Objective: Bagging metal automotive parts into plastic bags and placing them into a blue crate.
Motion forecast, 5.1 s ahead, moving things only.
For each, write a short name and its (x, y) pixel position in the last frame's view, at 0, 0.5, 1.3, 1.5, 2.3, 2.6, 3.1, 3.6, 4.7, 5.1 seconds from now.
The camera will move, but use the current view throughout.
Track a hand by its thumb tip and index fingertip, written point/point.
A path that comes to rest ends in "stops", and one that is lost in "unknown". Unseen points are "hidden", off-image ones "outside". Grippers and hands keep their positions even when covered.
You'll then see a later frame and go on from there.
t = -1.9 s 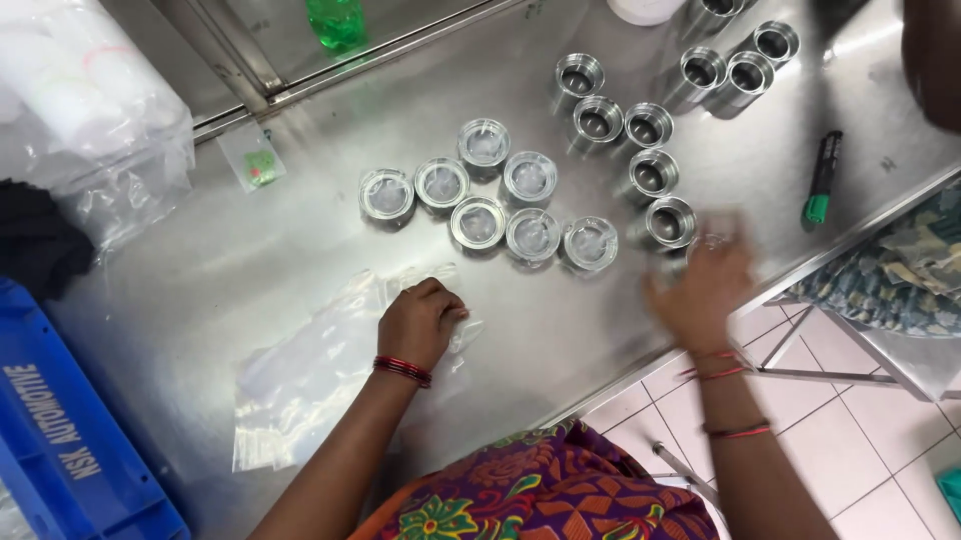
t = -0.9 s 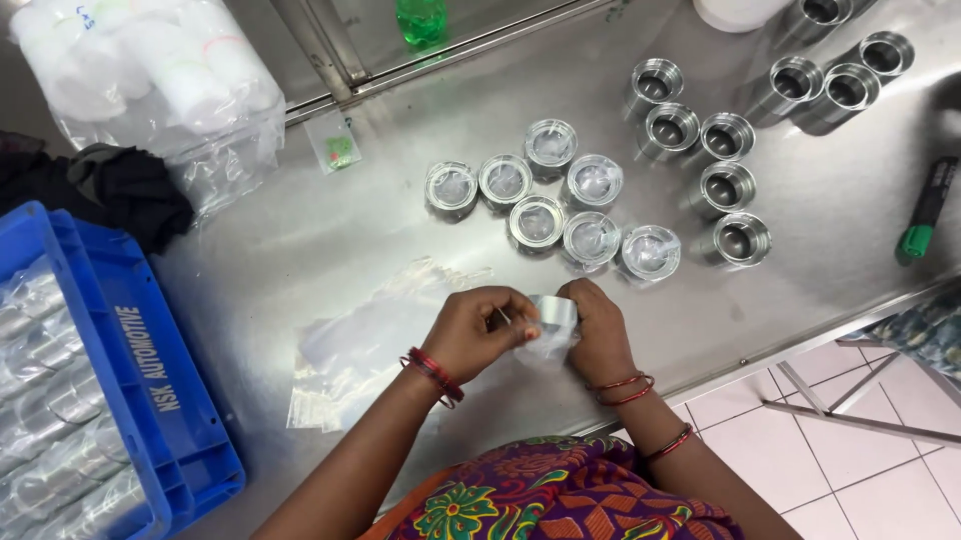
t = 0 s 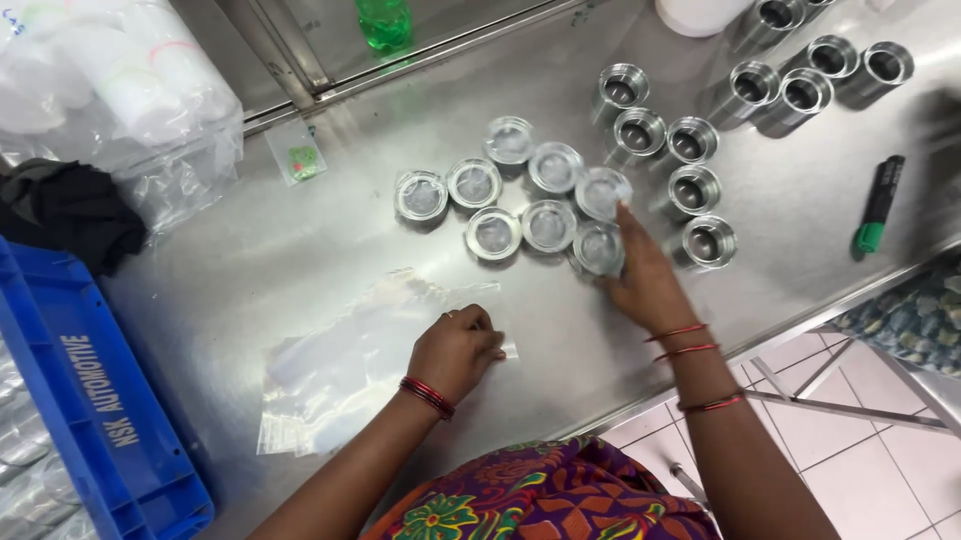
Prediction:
metal ring part: (599, 249) (606, 241) (606, 241) (606, 241) (523, 163) (510, 152) stops
metal ring part: (707, 241) (580, 325) (518, 327) (540, 319) (520, 212) stops
metal ring part: (694, 191) (694, 191) (694, 191) (694, 191) (694, 191) (680, 194) (582, 319) (536, 327) (559, 296) (569, 229)
bagged metal ring: (509, 141) (509, 141) (509, 141) (509, 141) (427, 112) (414, 111) stops
bagged metal ring: (602, 193) (511, 101) stops
left hand: (499, 356)/(500, 345) (508, 336)/(507, 332) (506, 336)/(507, 316) (525, 331)/(530, 301) (496, 192)/(510, 144) (472, 332)/(458, 319) (518, 371)/(513, 356) (505, 322)/(507, 313) (479, 332)/(462, 300) (518, 351)/(517, 341)
right hand: (608, 279)/(633, 207) (571, 350)/(572, 291) (524, 346)/(530, 313) (542, 343)/(547, 314) (521, 269)/(545, 156) (641, 214)/(721, 175) (568, 347)/(588, 284) (549, 339)/(562, 292) (563, 308)/(556, 283) (639, 186)/(690, 137)

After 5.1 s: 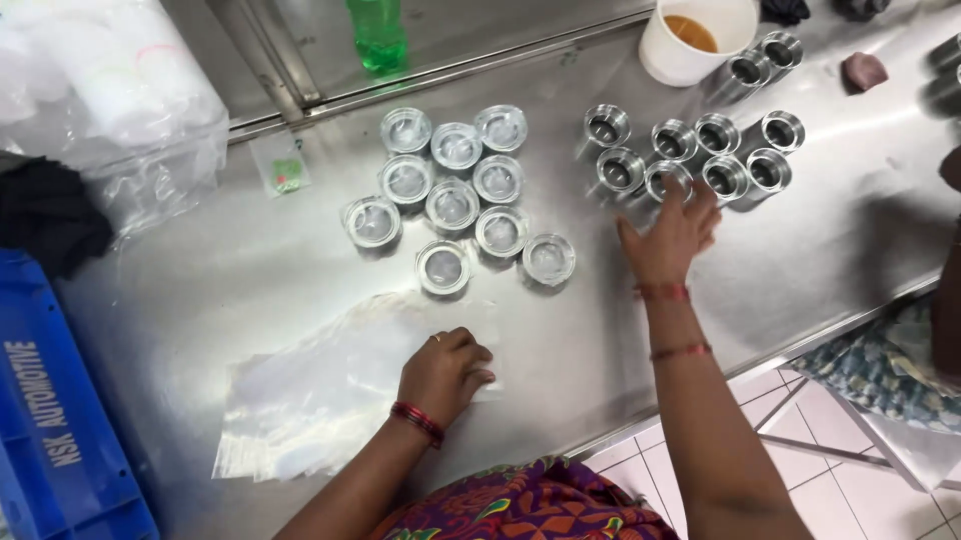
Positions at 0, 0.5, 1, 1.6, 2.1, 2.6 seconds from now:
blue crate filled with parts: (53, 413) (53, 413) (53, 413) (53, 413) outside outside
metal ring part: (619, 171) (593, 317) (504, 364) (493, 328) outside outside
clear plastic bag: (483, 375) (488, 340) (522, 384) (508, 352) hidden hidden
left hand: (490, 377)/(490, 367) (486, 351)/(483, 345) (512, 353)/(512, 344) (485, 334)/(475, 312) outside outside
right hand: (615, 220)/(665, 178) (583, 355)/(586, 298) (478, 380)/(478, 323) (516, 359)/(486, 320) outside outside

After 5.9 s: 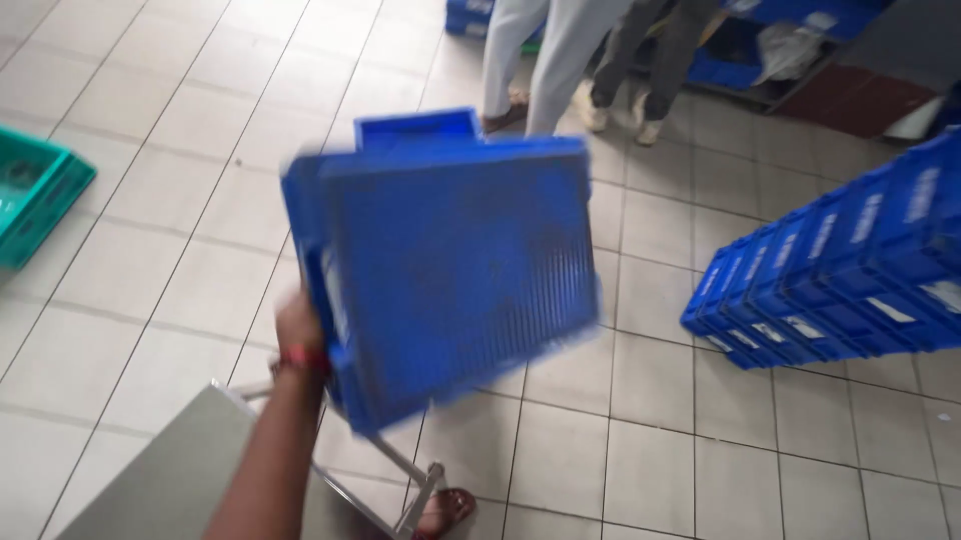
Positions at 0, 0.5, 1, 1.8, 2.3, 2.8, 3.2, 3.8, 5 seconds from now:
empty blue crate: (451, 278) (425, 337) outside hidden hidden hidden hidden hidden hidden
left hand: (314, 283)/(318, 272) (468, 395)/(465, 388) unknown

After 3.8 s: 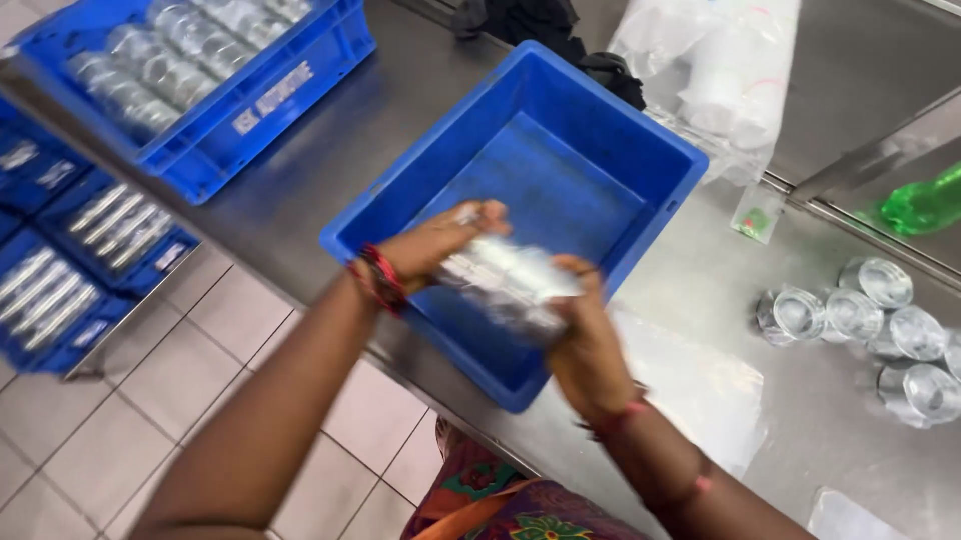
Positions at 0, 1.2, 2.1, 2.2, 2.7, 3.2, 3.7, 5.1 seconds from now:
stack of bagged metal rings: (508, 280) (414, 276) stops
metal ring part: hidden hidden outside outside outside outside outside (855, 500)
clear plastic bag: (856, 517) (856, 517) outside outside outside (839, 462) (791, 453) hidden
left hand: (499, 229)/(507, 231) (529, 236)/(536, 213) outside outside outside (749, 445)/(758, 424) (866, 513)/(859, 504) (814, 492)/(817, 468)
right hand: (562, 302)/(564, 262) outside/(878, 519) outside outside outside outside outside (813, 501)/(827, 495)

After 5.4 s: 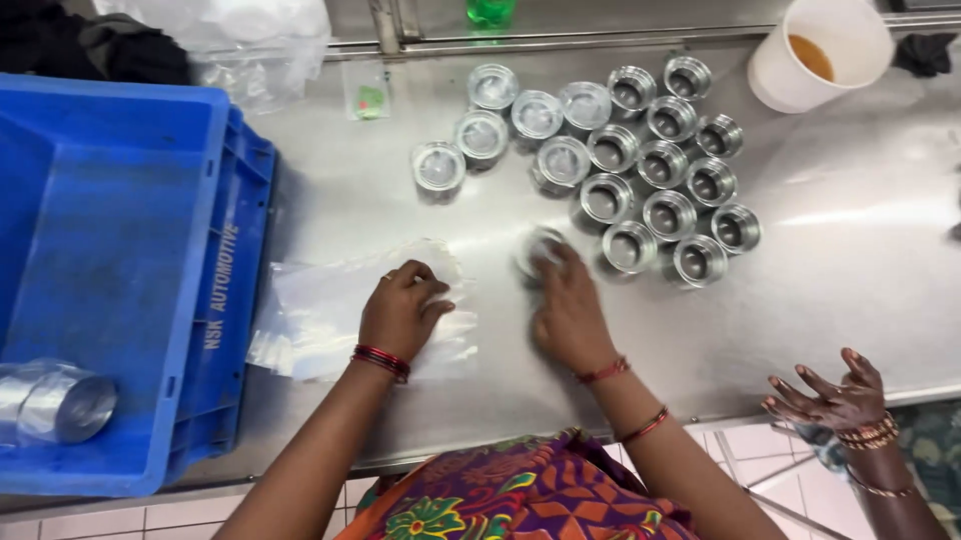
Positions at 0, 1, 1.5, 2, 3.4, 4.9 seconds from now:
metal ring part: (544, 255) (465, 206) stops
metal ring part: (629, 247) (575, 329) (527, 310) (545, 256) (523, 215) (523, 215)
metal ring part: (607, 199) (607, 199) (607, 199) (607, 199) (519, 299) hidden
metal ring part: (613, 148) (613, 148) (613, 148) (613, 148) (613, 148) (528, 298)
left hand: (446, 298)/(443, 286) (545, 318)/(544, 314) (516, 318)/(510, 288) (478, 316)/(477, 307) (503, 300)/(501, 280) (530, 299)/(535, 291)
right hand: (560, 298)/(563, 261) (552, 351)/(554, 291) (533, 330)/(544, 302) (545, 293)/(546, 261) (528, 309)/(531, 283) (516, 338)/(516, 275)

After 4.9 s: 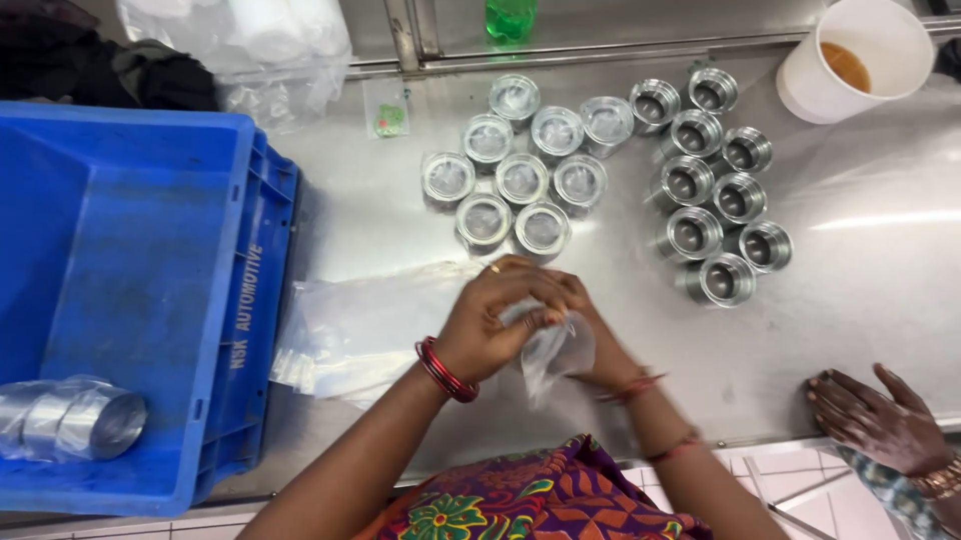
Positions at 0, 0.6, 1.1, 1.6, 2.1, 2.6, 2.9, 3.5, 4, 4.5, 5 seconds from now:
metal ring part: (553, 318) (552, 312) (598, 266) stops
metal ring part: (725, 279) (725, 279) (725, 279) (606, 349) (564, 338) (578, 331) (616, 323) (622, 277) stops
metal ring part: (692, 233) (692, 233) (692, 233) (692, 233) (692, 233) (692, 233) (692, 233) (663, 292) (590, 366) (558, 331) (555, 206)
clear plastic bag: hidden hidden (489, 351) (547, 348) (571, 375) hidden hidden hidden hidden hidden hidden
clear plastic bag: hidden hidden hidden hidden hidden hidden (498, 337) (534, 343) (596, 393) hidden hidden
left hand: (556, 323)/(561, 315) (534, 313)/(542, 295) (505, 329)/(503, 322) (547, 350)/(549, 343) (563, 356)/(565, 343) (561, 346)/(545, 329) (511, 335)/(508, 322) (539, 346)/(537, 339) (585, 360)/(588, 349) (536, 335)/(538, 313) (495, 325)/(497, 318)
right hand: (541, 358)/(540, 295) (540, 349)/(558, 305) (633, 313)/(669, 264) (607, 364)/(637, 298) (539, 361)/(553, 320) (566, 348)/(571, 325) (604, 353)/(612, 323) (636, 305)/(671, 265) (563, 400)/(569, 321) (556, 353)/(561, 330) (568, 238)/(563, 217)

